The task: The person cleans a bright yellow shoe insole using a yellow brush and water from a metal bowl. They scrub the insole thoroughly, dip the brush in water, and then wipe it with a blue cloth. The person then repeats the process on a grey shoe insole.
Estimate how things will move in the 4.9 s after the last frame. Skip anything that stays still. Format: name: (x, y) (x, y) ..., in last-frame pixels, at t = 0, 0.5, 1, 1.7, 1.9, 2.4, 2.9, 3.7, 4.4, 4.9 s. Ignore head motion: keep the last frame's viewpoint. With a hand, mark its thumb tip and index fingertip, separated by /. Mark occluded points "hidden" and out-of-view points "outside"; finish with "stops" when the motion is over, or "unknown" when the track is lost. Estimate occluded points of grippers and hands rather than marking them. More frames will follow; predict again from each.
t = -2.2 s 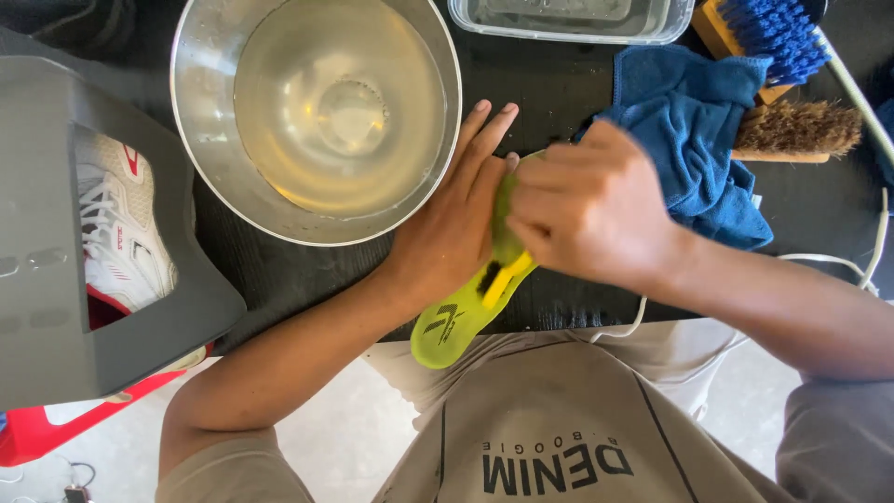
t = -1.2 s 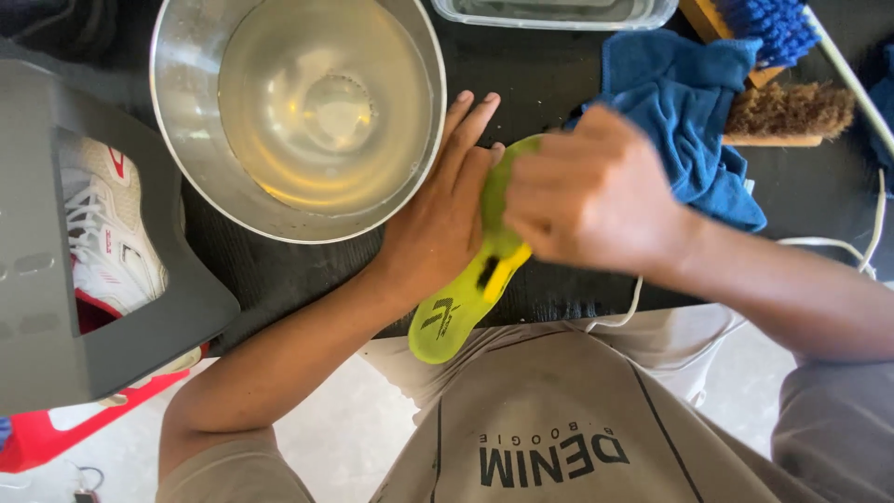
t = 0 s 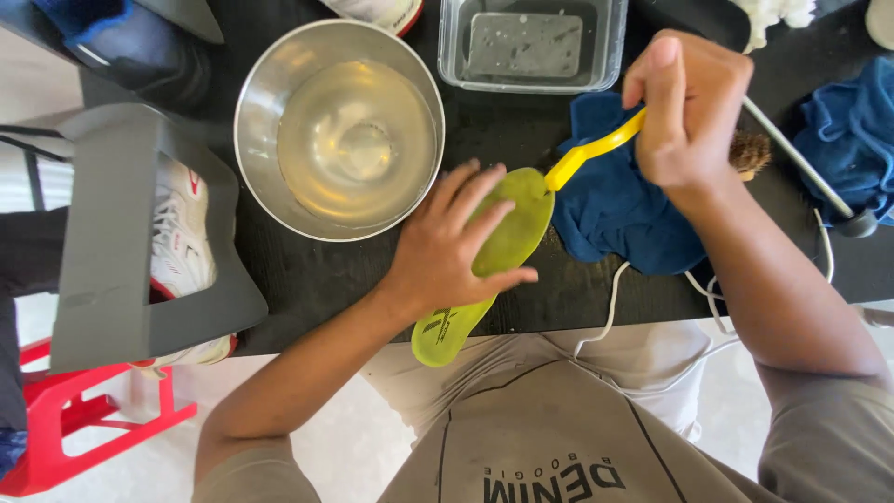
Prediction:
yellow shoe insole with grey underside: (489, 263) (525, 227) (459, 251) (461, 264) stops
yellow brush with black bristles: (617, 137) (674, 83) (569, 187) (546, 232) (537, 237) (541, 224) (472, 172) (414, 158) (458, 151) (529, 246)
left hand: (540, 277)/(509, 204) (493, 256)/(504, 252) (441, 288)/(408, 273) (405, 282)/(352, 286) (381, 274)/(351, 270) (369, 269)/(348, 257) (354, 243)/(336, 226) (346, 239)/(351, 222) (389, 273)/(374, 257) (428, 288)/(398, 259)
right hand: (670, 46)/(628, 110) (718, 114)/(638, 84) (552, 206)/(533, 201) (519, 242)/(545, 236) (514, 242)/(535, 231) (518, 236)/(506, 210) (521, 181)/(500, 152) (435, 156)/(421, 149) (495, 141)/(478, 136) (588, 251)/(546, 238)

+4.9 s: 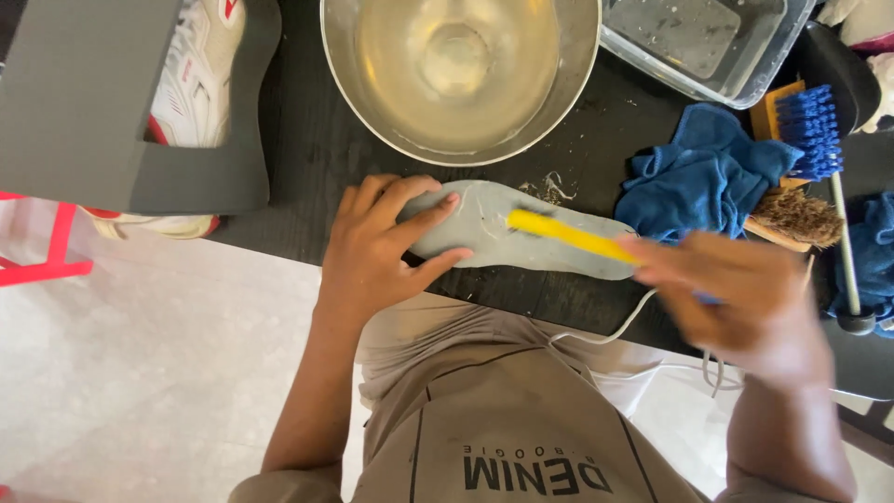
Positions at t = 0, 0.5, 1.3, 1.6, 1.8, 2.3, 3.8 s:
yellow shoe insole with grey underside: (514, 232) (513, 230) (512, 230) (507, 223) (507, 223) (491, 232) (485, 261)
yellow brush with black bristles: (603, 246) (544, 248) (568, 258) (528, 242) (529, 252) (459, 241) (489, 277)
left hand: (473, 248)/(453, 205) (460, 240)/(451, 207) (453, 267)/(444, 202) (457, 270)/(433, 204) (454, 265)/(438, 206) (442, 260)/(430, 190) (423, 228)/(430, 199)
right hand: (659, 272)/(636, 246) (608, 265)/(549, 245) (637, 281)/(573, 251) (594, 256)/(532, 238) (604, 270)/(534, 247) (508, 245)/(448, 235) (552, 291)/(492, 275)

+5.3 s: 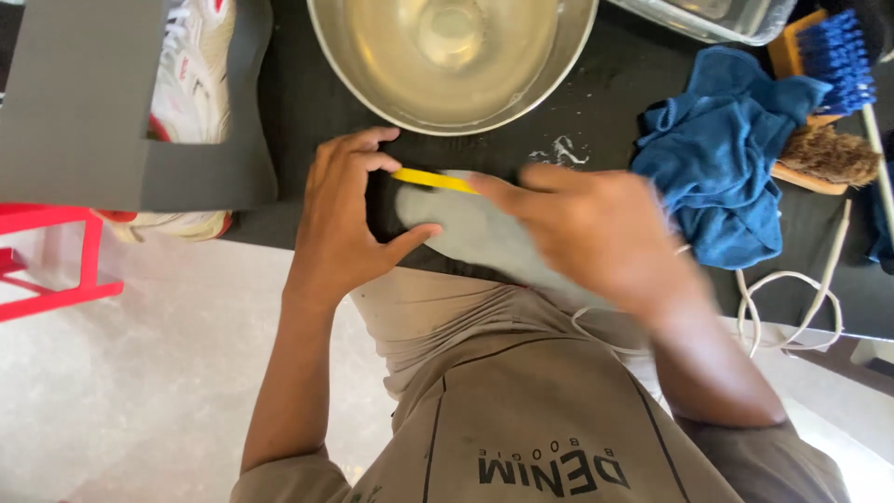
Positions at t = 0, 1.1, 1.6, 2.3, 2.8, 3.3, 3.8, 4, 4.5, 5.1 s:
yellow shoe insole with grey underside: (506, 238) (517, 225) stops
yellow brush with black bristles: (475, 186) (609, 243) (582, 209) (573, 212) (598, 255) (570, 234) (589, 275) (599, 281) (578, 257) (609, 271)
left hand: (442, 226)/(396, 169) (465, 223)/(483, 203) (492, 223)/(459, 218) (493, 217)/(454, 216) (492, 226)/(482, 190) (492, 233)/(472, 184) (484, 223)/(472, 184) (483, 226)/(473, 185) (483, 221)/(470, 184) (472, 231)/(500, 191)
right hand: (538, 205)/(471, 175) (643, 265)/(625, 244) (646, 235)/(582, 216) (622, 239)/(577, 223) (659, 278)/(599, 258) (612, 251)/(567, 239) (629, 290)/(589, 282) (642, 296)/(594, 287) (627, 267)/(578, 256) (643, 291)/(605, 274)

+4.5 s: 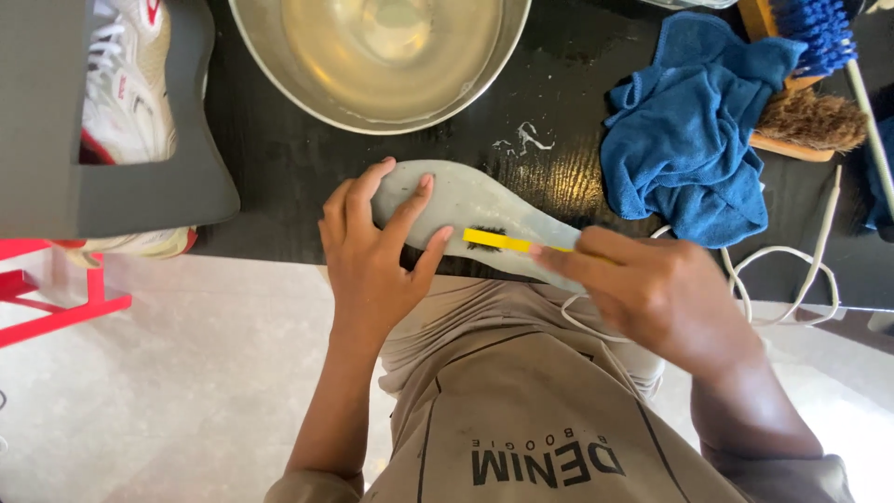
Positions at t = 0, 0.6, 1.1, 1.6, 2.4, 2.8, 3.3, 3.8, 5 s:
yellow shoe insole with grey underside: (483, 218) (485, 221) (483, 224) (485, 223) (486, 213) (490, 214) (489, 212) (486, 209) (501, 207)
yellow brush with black bristles: (542, 250) (572, 263) (588, 278) (583, 256) (553, 238) (567, 270) (553, 259) (498, 222) (656, 222)
left hand: (446, 219)/(429, 182) (435, 230)/(460, 187) (449, 235)/(460, 177) (457, 234)/(460, 183) (453, 219)/(441, 152) (450, 217)/(443, 152) (398, 208)/(436, 153) (395, 198)/(404, 137) (403, 189)/(456, 167)
right hand: (593, 258)/(540, 249) (608, 281)/(568, 266) (599, 293)/(594, 291) (604, 269)/(584, 270) (585, 251)/(551, 245) (604, 282)/(567, 283) (590, 271)/(549, 260) (539, 243)/(493, 223) (661, 234)/(664, 238)

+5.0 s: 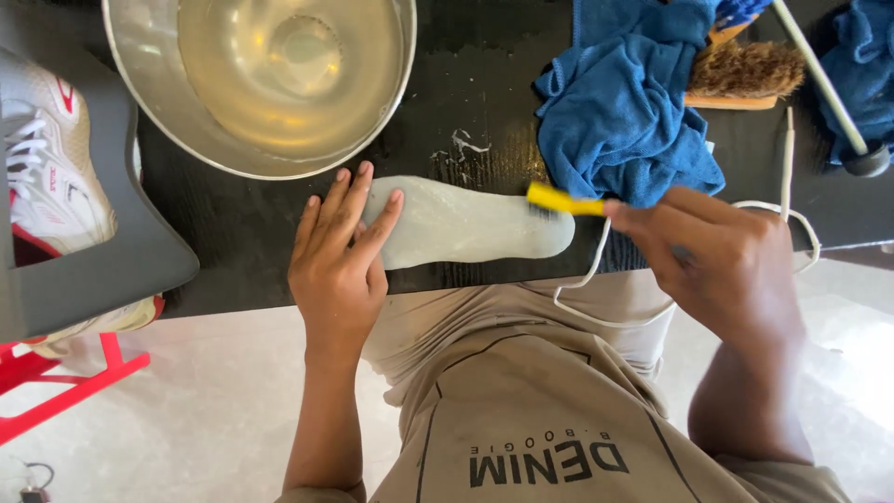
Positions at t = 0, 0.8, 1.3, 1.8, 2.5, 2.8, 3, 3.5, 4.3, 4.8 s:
yellow shoe insole with grey underside: (450, 224) (424, 219) (424, 219) (424, 219) (439, 226) (441, 227) (441, 228) (447, 226) stops
yellow brush with black bristles: (609, 208) (409, 125) (373, 111) (499, 120) (548, 257) (539, 254) (621, 263) (630, 263) (638, 261) (647, 255)
left hand: (353, 223)/(399, 192) (341, 189)/(334, 153) (339, 180)/(329, 151) (371, 250)/(385, 221) (440, 226)/(457, 170) (441, 227)/(460, 172) (444, 227)/(460, 174) (446, 228)/(476, 180) (455, 226)/(481, 185) (464, 229)/(480, 184)
right hand: (616, 219)/(620, 223) (458, 159)/(446, 161) (401, 142)/(399, 124) (574, 140)/(576, 132) (552, 283)/(564, 276) (542, 272)/(565, 273) (622, 276)/(633, 269) (634, 294)/(635, 281) (642, 298)/(636, 283) (657, 287)/(654, 265)

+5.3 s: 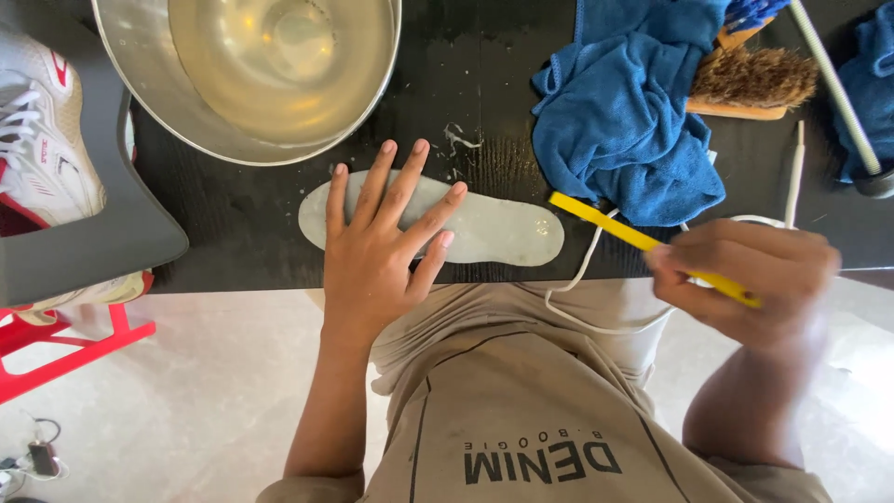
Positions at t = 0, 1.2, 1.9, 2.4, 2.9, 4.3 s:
yellow shoe insole with grey underside: (432, 221) (423, 226) (442, 202) (442, 208) (442, 213) (420, 208)
yellow brush with black bristles: (651, 246) (444, 103) stops
blue microfiber cloth: (629, 112) (629, 112) (744, 128) (492, 179) (619, 151) (623, 123)
left hand: (445, 227)/(467, 184) (463, 224)/(466, 212) (357, 205)/(322, 168) (321, 192)/(332, 187) (319, 187)/(330, 190) (342, 225)/(302, 236)
right hand: (643, 267)/(659, 261) (614, 140)/(616, 107) outside/(869, 156) (350, 244)/(343, 223) (558, 236)/(554, 231) (613, 176)/(598, 178)

